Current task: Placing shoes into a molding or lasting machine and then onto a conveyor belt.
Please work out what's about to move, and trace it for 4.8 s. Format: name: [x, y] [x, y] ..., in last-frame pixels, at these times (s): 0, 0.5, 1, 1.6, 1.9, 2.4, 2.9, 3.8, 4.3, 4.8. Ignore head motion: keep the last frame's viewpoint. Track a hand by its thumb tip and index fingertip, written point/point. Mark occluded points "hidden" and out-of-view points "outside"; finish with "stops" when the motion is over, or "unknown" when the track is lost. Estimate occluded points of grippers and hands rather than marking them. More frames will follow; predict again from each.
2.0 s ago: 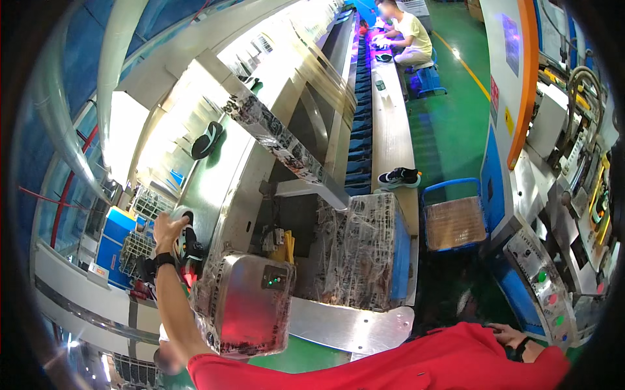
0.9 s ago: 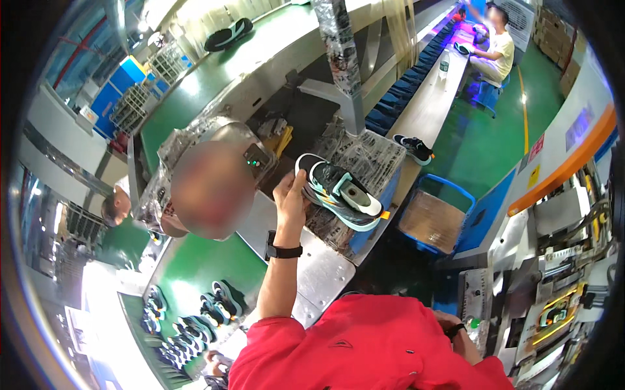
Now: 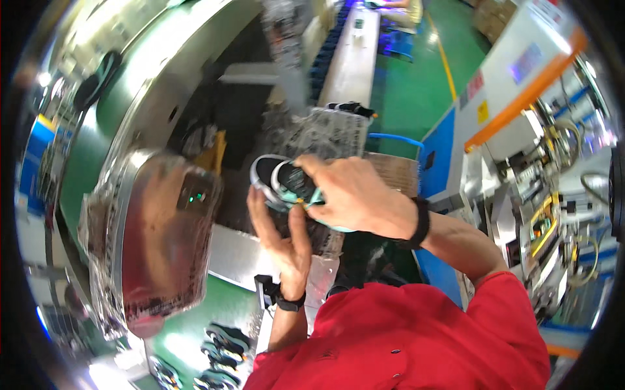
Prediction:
black and mint sneaker: [291, 188] [476, 210] [566, 273] [562, 281] [555, 237] [545, 223] [560, 227] [560, 227] hidden hidden
black and mint sneaker: [538, 225] [538, 225] [538, 225] [537, 223] [543, 234] [493, 205] [489, 230] [482, 239] [424, 271] [260, 306]
left hand: [291, 208]/[259, 190] [387, 219]/[390, 182] [541, 233]/[534, 227] [533, 225]/[530, 216] [533, 235]/[530, 232] [483, 217]/[476, 208] [478, 242]/[473, 239] [467, 252]/[463, 247] [413, 287]/[406, 279] [263, 307]/[261, 310]
right hand: [314, 202]/[317, 170] [446, 233]/[458, 177] [545, 279]/[553, 270] [557, 289]/[560, 289] [553, 235]/[554, 240] [538, 220]/[545, 222] [460, 247]/[461, 245] [603, 195]/[607, 194] unknown

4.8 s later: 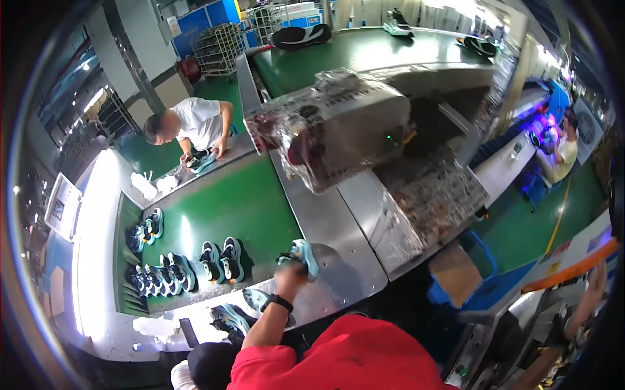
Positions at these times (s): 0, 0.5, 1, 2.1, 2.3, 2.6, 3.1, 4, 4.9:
black and mint sneaker: [300, 259] [249, 189] [249, 174] hidden hidden hidden hidden hidden hidden
black and mint sneaker: [301, 36] [301, 36] [310, 34] [539, 328] [525, 380] hidden hidden [526, 387] [526, 387]
black and mint sneaker: hidden hidden hidden outside outside outside outside [479, 321] [327, 283]
left hand: [300, 263]/[292, 265] [252, 195]/[248, 197] [280, 219]/[271, 218] [528, 319]/[530, 322] [516, 379]/[523, 365] outside/[518, 387] outside/[517, 389] [452, 333]/[457, 325] [319, 287]/[317, 282]
right hand: [596, 249]/[601, 235] [316, 34]/[295, 21] [314, 41]/[311, 31] [545, 359]/[551, 339] [514, 388]/[520, 387] unknown

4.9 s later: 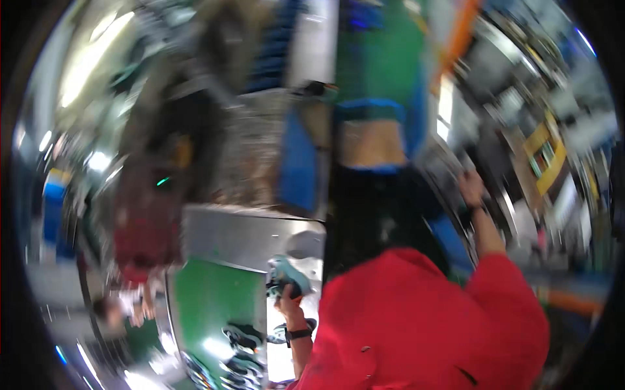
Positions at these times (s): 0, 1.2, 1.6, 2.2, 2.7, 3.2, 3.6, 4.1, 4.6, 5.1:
black and mint sneaker: [287, 279] [287, 261] [226, 270] [185, 284] stops
black and mint sneaker: hidden [90, 185] [90, 185] [88, 178] [73, 140] [313, 75] [536, 193] [559, 273] [567, 197] [537, 161]
black and mint sneaker: hidden hidden hidden hidden hidden hidden [581, 197] [552, 159] [553, 170] [450, 149]
left hand: [289, 286]/[285, 283] [301, 265]/[287, 271] [232, 269]/[231, 270] [209, 274]/[198, 281] [278, 247]/[284, 235] [302, 128]/[300, 87] [532, 195]/[527, 177] [543, 174]/[537, 155] [534, 176]/[532, 175] [413, 179]/[402, 167]
right hand: [463, 173]/[464, 173] [428, 76]/[428, 70] [95, 108]/[77, 127] [83, 172]/[79, 188] [78, 140]/[66, 128] [323, 95]/[338, 34] [540, 215]/[552, 204] [562, 281]/[566, 284] [574, 190]/[577, 199] [540, 155]/[550, 157]

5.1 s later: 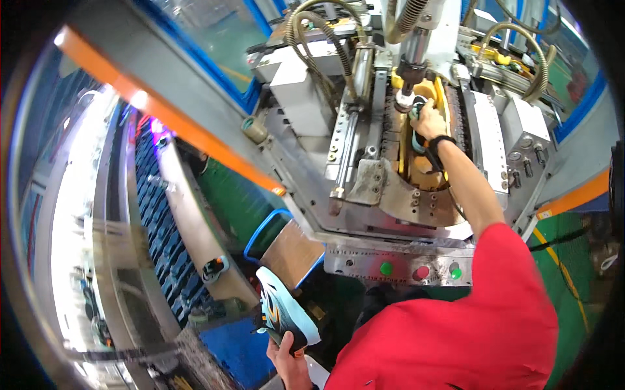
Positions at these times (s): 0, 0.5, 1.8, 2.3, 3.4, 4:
black and mint sneaker: [285, 310] [322, 353] outside outside stops
black and mint sneaker: [114, 353] [114, 353] [143, 389] outside [500, 211] [532, 163]
left hand: [292, 335]/[283, 323] [331, 357]/[331, 351] outside outside [462, 190]/[442, 170] [430, 137]/[422, 136]
right hand: [418, 120]/[430, 105] [370, 247]/[369, 245] outside unknown

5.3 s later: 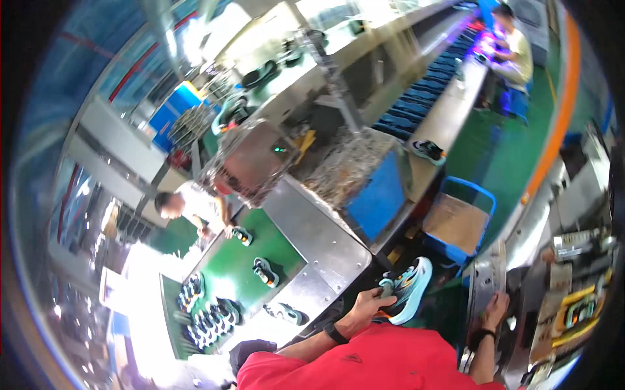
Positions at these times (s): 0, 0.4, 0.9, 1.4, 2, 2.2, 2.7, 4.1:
black and mint sneaker: [402, 291] [323, 272] [267, 244] [246, 229] stops
black and mint sneaker: [232, 112] [232, 112] [232, 112] [235, 108] [208, 95] [320, 111] [535, 301] [572, 312]
left hand: [394, 298]/[394, 293] [322, 276]/[324, 277] [271, 239]/[271, 241] [271, 233]/[260, 235] [278, 176]/[279, 143] [344, 154]/[338, 124] [524, 304]/[536, 288] [494, 253]/[498, 240]
right hand: [495, 296]/[497, 294] [480, 183]/[481, 177] [243, 88]/[257, 76] [233, 100]/[245, 90] [238, 117]/[199, 76] [309, 126]/[302, 64] [524, 324]/[548, 316] [584, 306]/[586, 316]

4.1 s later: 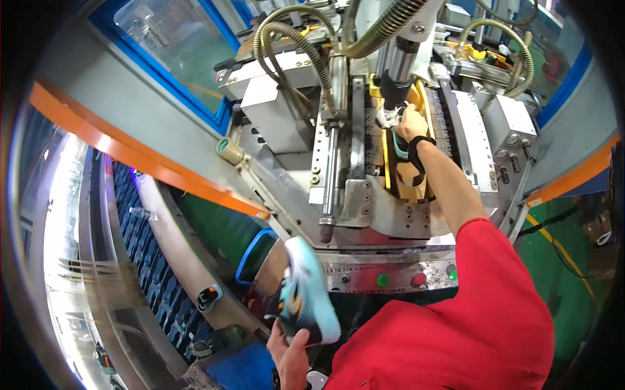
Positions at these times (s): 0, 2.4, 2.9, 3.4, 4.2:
black and mint sneaker: [306, 292] outside outside outside outside
left hand: [305, 330]/[293, 309] outside outside outside outside
right hand: [399, 118]/[411, 111] [206, 192]/[193, 181] unknown

